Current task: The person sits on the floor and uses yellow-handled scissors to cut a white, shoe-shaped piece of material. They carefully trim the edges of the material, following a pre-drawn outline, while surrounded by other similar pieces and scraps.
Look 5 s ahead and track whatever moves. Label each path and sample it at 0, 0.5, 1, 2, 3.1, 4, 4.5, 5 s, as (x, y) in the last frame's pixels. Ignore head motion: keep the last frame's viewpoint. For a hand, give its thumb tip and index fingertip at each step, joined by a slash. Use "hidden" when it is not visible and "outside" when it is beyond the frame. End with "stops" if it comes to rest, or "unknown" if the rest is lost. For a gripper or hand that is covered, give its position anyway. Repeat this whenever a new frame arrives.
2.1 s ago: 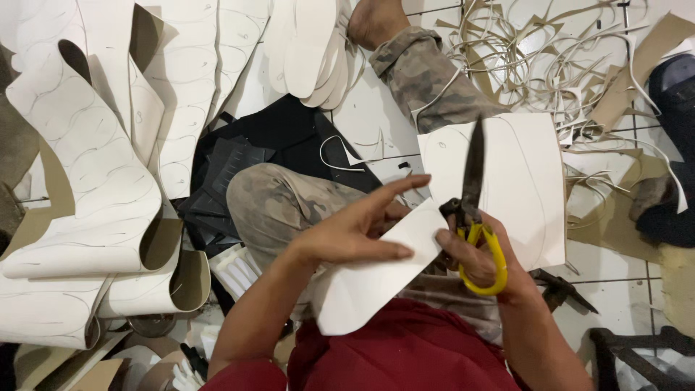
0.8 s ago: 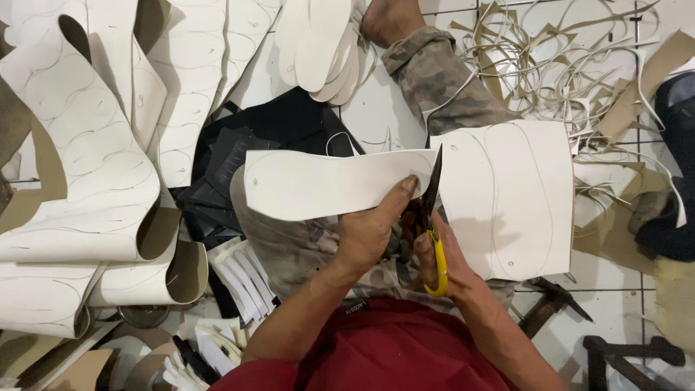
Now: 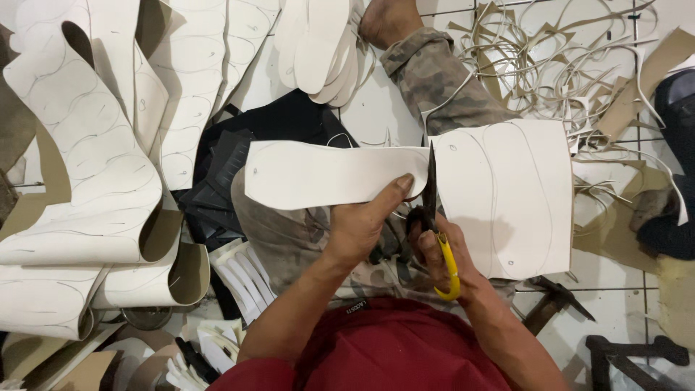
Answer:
yellow-handled scissors: (431, 219) (431, 216) (432, 216) (445, 231) (438, 234) (449, 238) (455, 247) (453, 244)
white insole piece: (337, 174) (364, 144) (341, 129) (353, 113) (372, 127) (383, 134) (391, 141) (386, 140)
left hand: (418, 184)/(404, 160) (392, 172)/(342, 172) (406, 184)/(380, 154) (388, 192)/(375, 139) (380, 176)/(383, 147) (398, 188)/(383, 135) (407, 193)/(392, 139) (401, 191)/(386, 138)
right hand: (425, 229)/(411, 244) (426, 226)/(414, 246) (424, 232)/(410, 227) (440, 241)/(439, 246) (431, 242)/(427, 252) (431, 246)/(413, 228) (435, 247)/(430, 244) (429, 255)/(416, 233)

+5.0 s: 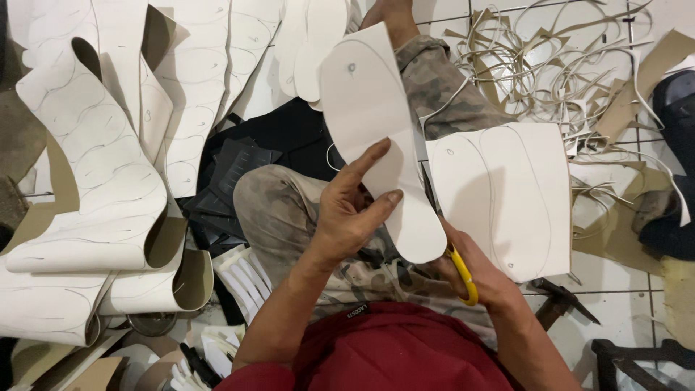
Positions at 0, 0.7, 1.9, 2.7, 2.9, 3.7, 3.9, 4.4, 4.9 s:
yellow-handled scissors: (450, 245) (461, 288) (443, 235) (453, 224) (444, 219) (447, 221) (447, 221) (449, 216) (452, 219)
white insole piece: (380, 143) (396, 156) (400, 191) (399, 206) (397, 188) (403, 204) (396, 201) (401, 220) (389, 224)
left hand: (396, 194)/(380, 142) (418, 205)/(397, 152) (404, 200)/(390, 145) (405, 216)/(406, 165) (402, 197)/(397, 154) (407, 200)/(399, 155) (402, 201)/(396, 156) (410, 213)/(408, 171) (403, 214)/(406, 171)
right hand: (426, 256)/(413, 235) (437, 270)/(428, 256) (428, 239)/(423, 242) (445, 232)/(441, 236) (434, 234)/(431, 231) (436, 235)/(432, 242) (438, 235)/(436, 240) (439, 226)/(430, 218) (443, 231)/(434, 234)

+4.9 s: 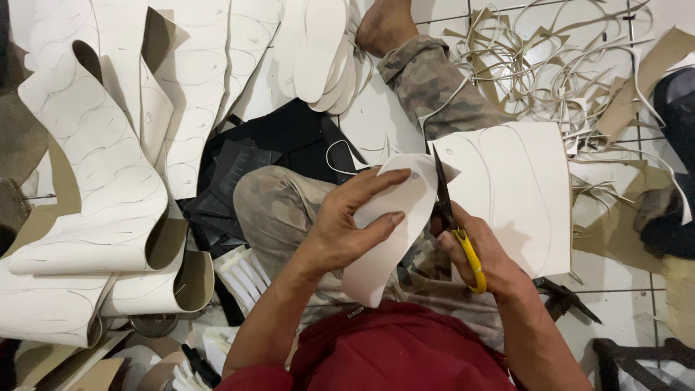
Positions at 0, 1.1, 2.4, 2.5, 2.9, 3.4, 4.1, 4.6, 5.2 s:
yellow-handled scissors: (451, 220) (463, 231) (417, 222) (418, 222) (421, 222) (429, 226) (433, 230) (435, 225) (440, 230)
white insole piece: (387, 226) (354, 230) (299, 160) (299, 160) (299, 160) (291, 152) (285, 147) (293, 147) (297, 153)
left hand: (401, 216)/(404, 173) (381, 227)/(402, 191) (386, 183)/(362, 156) (387, 183)/(364, 156) (392, 183)/(374, 156) (388, 184)/(374, 156) (384, 194)/(372, 159) (389, 201)/(382, 171) (389, 211)/(384, 178)
right hand: (442, 233)/(434, 235) (460, 242)/(471, 252) (414, 235)/(395, 211) (417, 234)/(396, 206) (417, 232)/(404, 233) (422, 235)/(420, 242) (425, 241)/(426, 243) (427, 235)/(429, 240) (434, 237)/(440, 247)

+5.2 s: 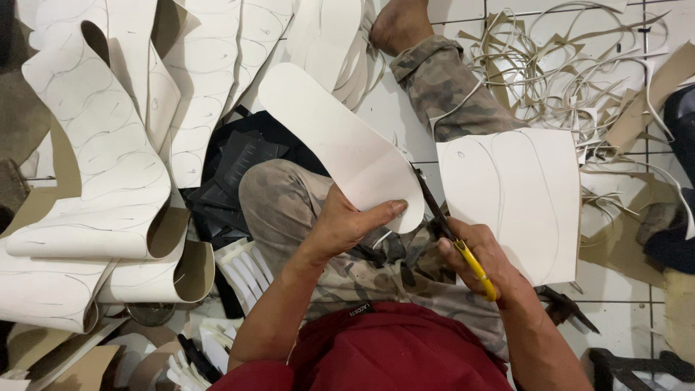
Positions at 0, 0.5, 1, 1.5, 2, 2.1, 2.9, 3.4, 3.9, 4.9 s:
yellow-handled scissors: (450, 232) (475, 219) (487, 232) (525, 238) (449, 251) (449, 251) (450, 245) (450, 250) (457, 255) (444, 230)
white insole piece: (343, 147) (350, 140) (360, 32) stops
white sheet with traced outlines: (511, 207) (511, 207) (511, 207) (498, 186) (398, 78) (399, 86) (430, 106) (424, 110) (429, 127) (445, 133)
left hand: (402, 211)/(399, 178) (385, 210)/(378, 181) (314, 105)/(279, 87) (479, 214)/(472, 178) (389, 137)/(372, 91) (398, 150)/(379, 99) (410, 173)/(409, 123) (410, 178)/(405, 124) (422, 192)/(418, 139) (404, 177)/(399, 125)
right hand: (443, 240)/(448, 250) (476, 222)/(467, 242) (479, 232)/(466, 258) (511, 242)/(487, 253) (444, 269)/(428, 266) (444, 268)/(433, 267) (433, 254)/(433, 253) (432, 249)/(428, 258) (434, 246)/(443, 265) (435, 231)/(401, 236)

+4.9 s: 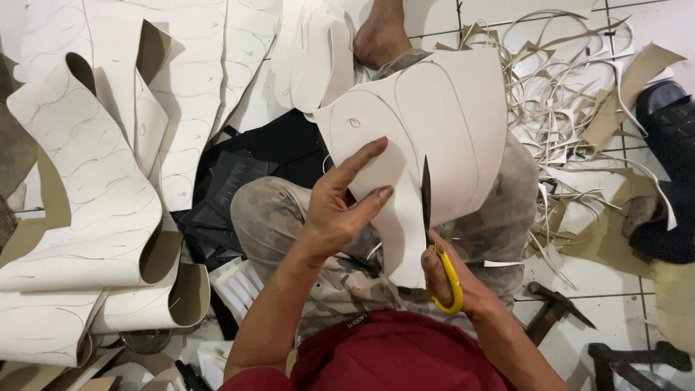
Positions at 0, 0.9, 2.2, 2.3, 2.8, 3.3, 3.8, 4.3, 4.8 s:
yellow-handled scissors: (431, 239) (435, 231) (427, 230) (421, 245) (425, 246) (427, 245) (433, 251) (436, 253) (440, 258)
white sheet with traced outlines: (424, 147) (444, 168) (386, 105) stops
white insole piece: hidden hidden (343, 149) (324, 130) (346, 141) (347, 137) (360, 146) (362, 149) (375, 169)
left hand: (388, 190)/(379, 141) (397, 202)/(384, 152) (386, 203)/(371, 166) (378, 193)/(357, 149) (401, 205)/(381, 161) (397, 207)/(381, 162) (390, 201)/(381, 155) stops
right hand: (422, 240)/(391, 247) (434, 235)/(416, 241) (422, 245)/(411, 251) (417, 254)/(406, 256) (420, 256)/(409, 266) (423, 253)/(421, 267) (415, 248)/(406, 237) (419, 247)/(415, 262) (428, 256)/(409, 233)

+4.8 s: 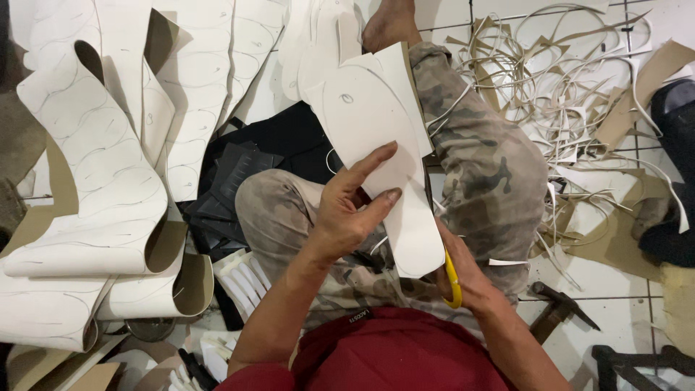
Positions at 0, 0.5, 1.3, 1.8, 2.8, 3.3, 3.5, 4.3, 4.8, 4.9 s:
yellow-handled scissors: (445, 255) (450, 263) (440, 240) (446, 228) (447, 226) (447, 226) (444, 224) (454, 229) (460, 231) (461, 231)
white insole piece: (382, 163) (391, 176) (392, 194) (407, 214) (398, 226) (389, 230) (388, 228) (375, 240) (366, 236) (365, 236)
left hand: (398, 195)/(390, 148) (408, 208)/(401, 159) (386, 180)/(369, 134) (404, 200)/(396, 154) (407, 213)/(410, 165) (398, 213)/(405, 174) (400, 210)/(405, 171) (392, 216)/(406, 179) (386, 219)/(404, 183) (384, 220)/(403, 183)
right hand: (433, 253)/(414, 230) (421, 267)/(412, 237) (430, 246)/(421, 248) (435, 243)/(423, 212) (440, 242)/(430, 245) (443, 236)/(439, 243) (435, 237)/(431, 241) (446, 238)/(448, 244) (454, 237)/(463, 246) (454, 240)/(465, 248)

